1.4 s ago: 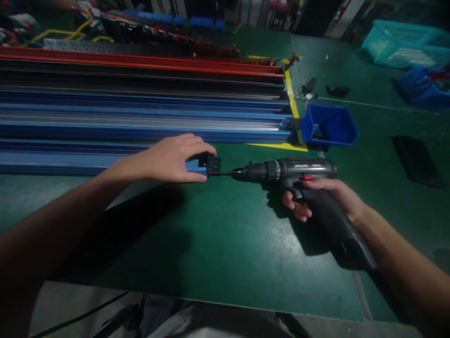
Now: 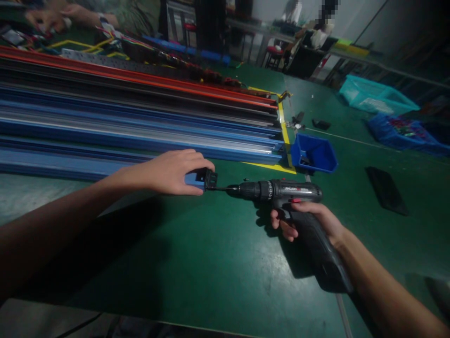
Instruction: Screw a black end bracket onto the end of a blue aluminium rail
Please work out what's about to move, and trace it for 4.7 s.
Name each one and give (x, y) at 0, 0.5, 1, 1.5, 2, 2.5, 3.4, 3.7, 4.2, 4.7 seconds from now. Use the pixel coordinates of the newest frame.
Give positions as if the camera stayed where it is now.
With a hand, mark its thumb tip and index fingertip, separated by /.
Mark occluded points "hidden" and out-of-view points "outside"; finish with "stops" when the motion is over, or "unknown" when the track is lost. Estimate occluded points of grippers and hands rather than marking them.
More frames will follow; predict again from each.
left hand: (202, 192)/(211, 172) (202, 191)/(212, 172) (202, 191)/(211, 172) (202, 191)/(212, 172) (202, 191)/(212, 173) (202, 191)/(212, 172) (201, 191)/(214, 161) (202, 192)/(212, 159) (202, 191)/(209, 167) (202, 191)/(210, 167)
right hand: (291, 204)/(273, 215) (291, 206)/(280, 219) (292, 208)/(281, 220) (292, 210)/(280, 218) (291, 210)/(281, 219) stops

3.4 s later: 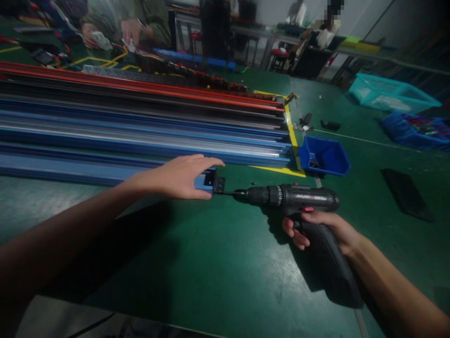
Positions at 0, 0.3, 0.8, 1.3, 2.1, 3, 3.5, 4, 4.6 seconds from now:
right hand: (303, 215)/(290, 226) (302, 215)/(290, 227) (302, 215)/(289, 225) (301, 215)/(290, 227) (302, 217)/(292, 226) (301, 214)/(290, 224) (301, 213)/(286, 217) (301, 211)/(288, 220) (299, 209)/(288, 216)

